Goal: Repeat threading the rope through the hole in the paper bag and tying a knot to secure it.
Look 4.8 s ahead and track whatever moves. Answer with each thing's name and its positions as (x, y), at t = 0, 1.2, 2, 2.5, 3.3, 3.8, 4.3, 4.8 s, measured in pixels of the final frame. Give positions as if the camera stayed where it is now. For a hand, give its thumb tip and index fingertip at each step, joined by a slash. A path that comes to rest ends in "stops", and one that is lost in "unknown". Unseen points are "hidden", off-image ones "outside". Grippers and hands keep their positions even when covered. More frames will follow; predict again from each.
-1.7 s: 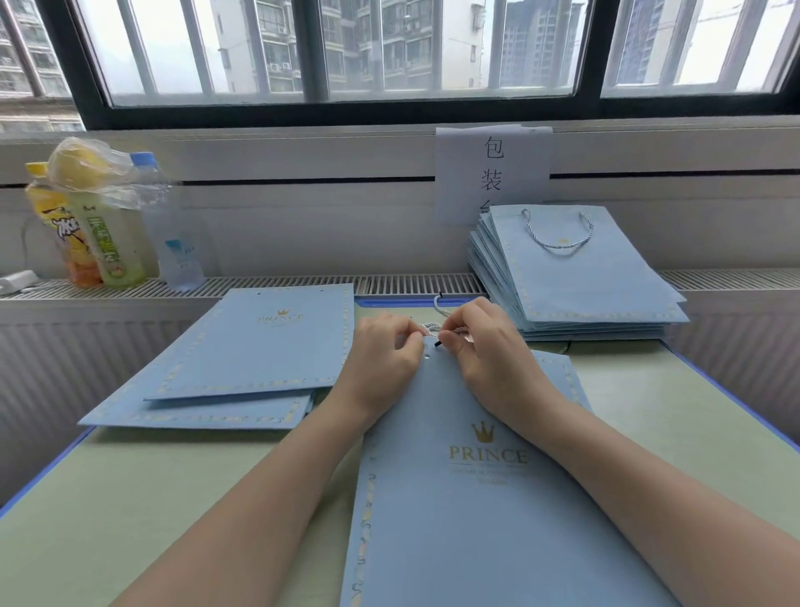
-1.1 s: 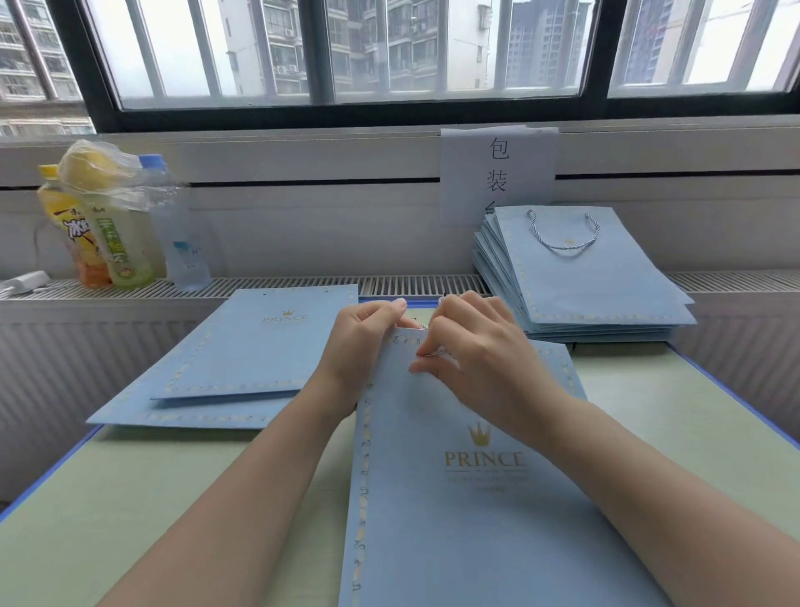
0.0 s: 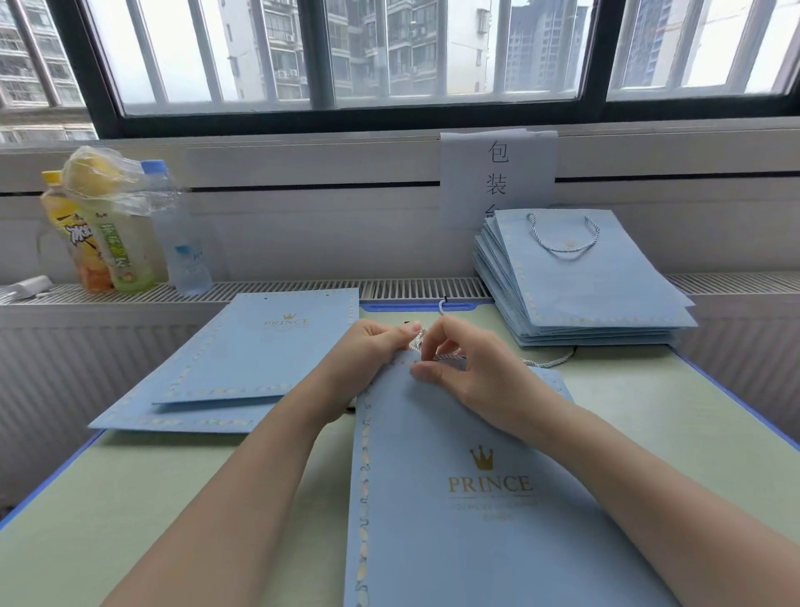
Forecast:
light blue paper bag: (490, 498) (487, 495) (484, 482) (485, 491) (455, 493) (461, 500) (444, 500) (444, 507)
twisted silver rope with black tips: (448, 358) (442, 370) (465, 310) (493, 297) (478, 332) (459, 390) (440, 385) (412, 395)
left hand: (422, 324)/(418, 366) (423, 324)/(409, 371) (380, 320)/(358, 357) (439, 350)/(421, 350) (385, 367)/(364, 382) (447, 378)/(432, 377) (418, 361)/(399, 367) (422, 366)/(422, 368)
right hand: (409, 368)/(424, 360) (416, 376)/(435, 366) (517, 251)/(516, 294) (541, 274)/(532, 232) (596, 248)/(572, 239) (465, 342)/(456, 358) (442, 348)/(436, 346) (424, 369)/(425, 370)

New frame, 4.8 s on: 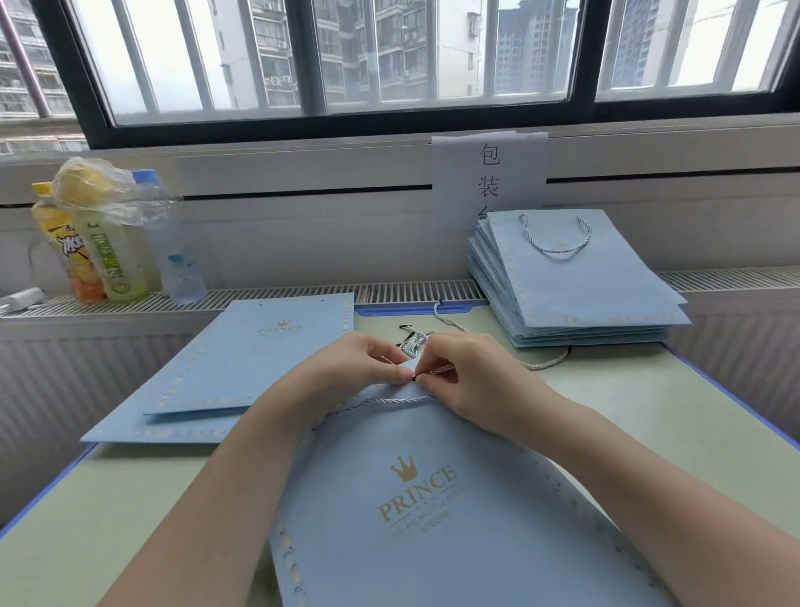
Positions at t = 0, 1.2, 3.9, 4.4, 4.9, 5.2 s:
light blue paper bag: (440, 513) (444, 519) (432, 339) (443, 331) (326, 308) (333, 316)
twisted silver rope with black tips: hidden hidden (454, 471) (454, 471) (454, 471) (478, 448)
left hand: (416, 370)/(416, 373) (420, 388)/(424, 372) unknown
right hand: (418, 373)/(418, 375) (414, 384)/(406, 382) (512, 287)/(500, 294) (537, 282)/(522, 289) (445, 390)/(452, 391) (465, 481)/(452, 452)

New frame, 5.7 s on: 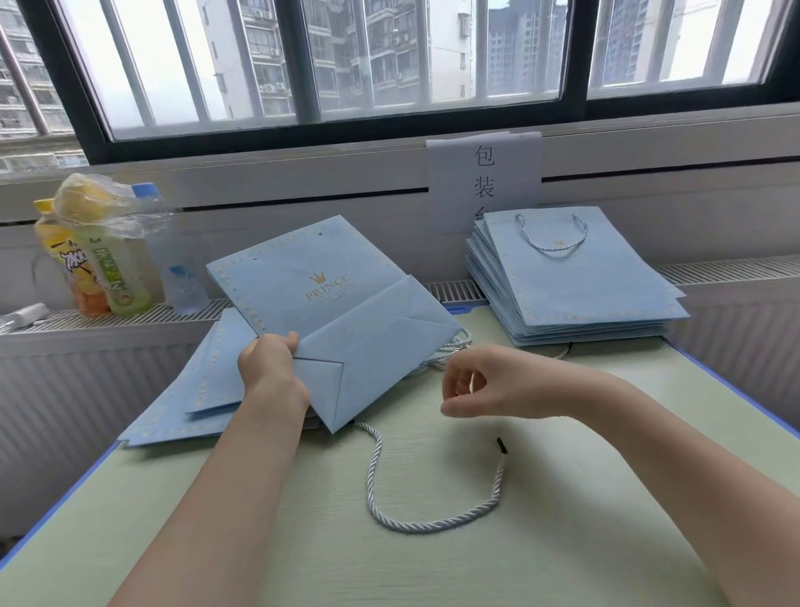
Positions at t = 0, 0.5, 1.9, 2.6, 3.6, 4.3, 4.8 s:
light blue paper bag: (334, 319) (332, 322) (469, 448) (509, 499) (509, 499) (507, 504) (500, 509)
twisted silver rope with black tips: (410, 527) (368, 469) (559, 345) (445, 353) (474, 395) (547, 435) (563, 384)
twisted silver rope with black tips: (475, 382) (558, 390) stops
left hand: (304, 338)/(294, 333) (303, 343)/(294, 337) (378, 356)/(366, 345) (441, 361)/(443, 366) (432, 341)/(435, 351) (425, 371)/(424, 363) (419, 358)/(420, 366)
right hand: (437, 408)/(445, 402) (365, 488)/(378, 479) (542, 289)/(517, 283) (455, 323)/(443, 324) (425, 350)/(427, 353) (442, 361)/(448, 365) (436, 356)/(444, 359)

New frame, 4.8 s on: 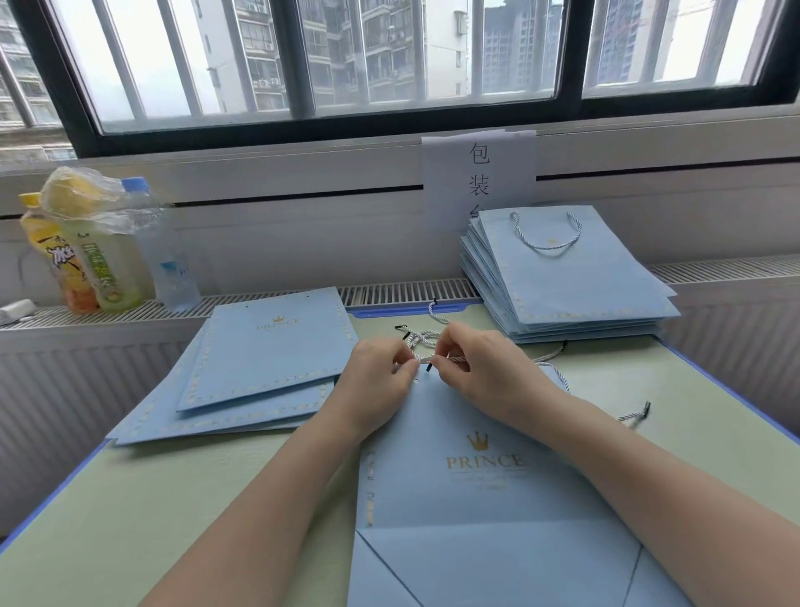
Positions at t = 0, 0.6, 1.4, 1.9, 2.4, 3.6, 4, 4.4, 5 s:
twisted silver rope with black tips: (556, 382) (449, 361) (450, 361) (441, 366) (431, 368) (519, 442) (514, 438) (630, 431) (506, 429)
left hand: (413, 356)/(414, 364) (414, 368)/(436, 354) (409, 369)/(431, 354) (398, 365)/(430, 352) (401, 360)/(424, 352) (394, 313)/(394, 362) (402, 322)/(414, 367) (400, 326)/(376, 370) (411, 354)/(372, 374)
right hand: (430, 354)/(438, 357) (422, 357)/(431, 356) (424, 359)/(429, 358) (426, 367)/(422, 364) (421, 367)/(421, 369) (400, 365)/(406, 356) (396, 358)/(400, 346) (403, 373)/(407, 361) (415, 390)/(429, 374)

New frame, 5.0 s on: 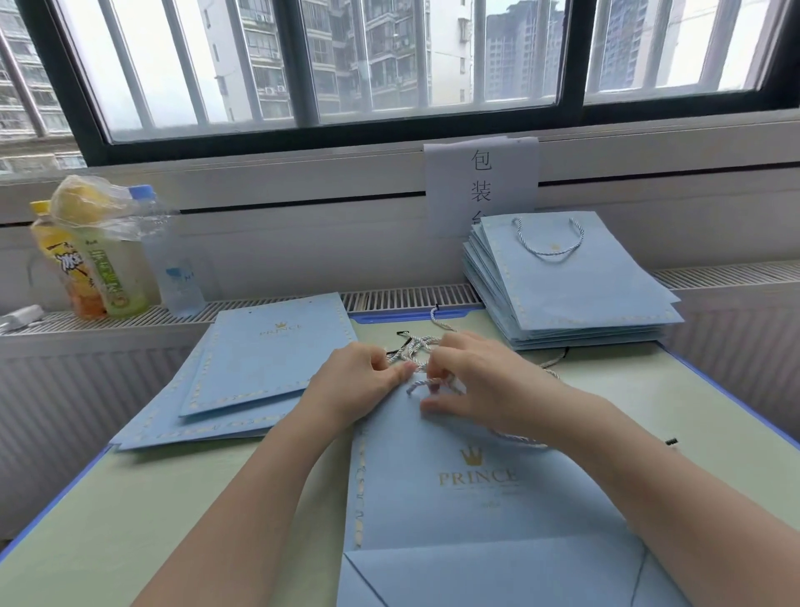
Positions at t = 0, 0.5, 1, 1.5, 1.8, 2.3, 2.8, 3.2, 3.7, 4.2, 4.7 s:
light blue paper bag: (485, 516) (476, 513) (469, 521) (435, 518) (436, 520) (429, 522) (431, 527) (439, 521) stops
twisted silver rope with black tips: (506, 437) (444, 339) (427, 309) (475, 316) (471, 367) (459, 409) (443, 445) (432, 448) (436, 450) stops
left hand: (412, 360)/(372, 381) (395, 361)/(363, 385) (400, 315)/(414, 334) (411, 349)/(396, 399) (423, 381)/(415, 371) (418, 371)/(395, 379) (423, 382)/(400, 387) (404, 381)/(410, 386) (410, 381)/(414, 378) (406, 386)/(415, 373) (400, 386)/(413, 368)
right hand: (416, 397)/(430, 381) (462, 299)/(451, 307) (471, 313)/(453, 305) (513, 275)/(492, 297) (476, 307)/(461, 305) (469, 338)/(433, 313) (428, 361)/(425, 361) (413, 369)/(415, 373) (428, 369)/(427, 375) (404, 375)/(408, 373) (404, 383)/(406, 380)

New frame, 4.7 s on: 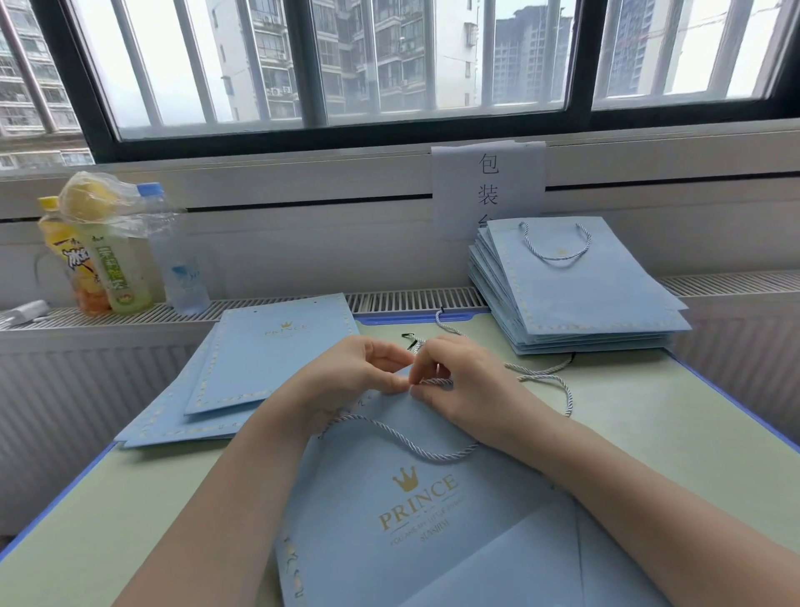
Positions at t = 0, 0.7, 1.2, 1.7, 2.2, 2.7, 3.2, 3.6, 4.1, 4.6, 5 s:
light blue paper bag: (448, 526) (448, 527) (447, 530) (445, 528) (475, 487) (458, 421) (401, 367) (352, 310) (433, 250) (534, 239) (426, 299)
twisted silver rope with black tips: hidden hidden hidden hidden hidden hidden hidden hidden (309, 268) (516, 199) (391, 256)
twisted silver rope with black tips: (444, 458) (442, 466) (441, 482) (435, 479) (482, 362) (483, 334) (415, 318) (352, 278) hidden hidden hidden
left hand: (407, 388)/(420, 371) (410, 379)/(416, 372) (414, 384)/(411, 380) (411, 379)/(406, 374) (355, 315)/(356, 328) (362, 318)/(370, 335) (297, 299)/(310, 315) (243, 306)/(253, 330) (282, 286)/(332, 289) (343, 317)/(370, 329) (288, 274)/(325, 278)
right hand: (411, 385)/(413, 382) (409, 378)/(407, 377) (407, 399)/(402, 387) (414, 396)/(404, 387) (520, 287)/(499, 287) (524, 293)/(513, 281) (467, 307)/(449, 304) (457, 379)/(419, 321) (503, 297)/(505, 311) (557, 271)/(543, 299) (497, 306)/(480, 309)

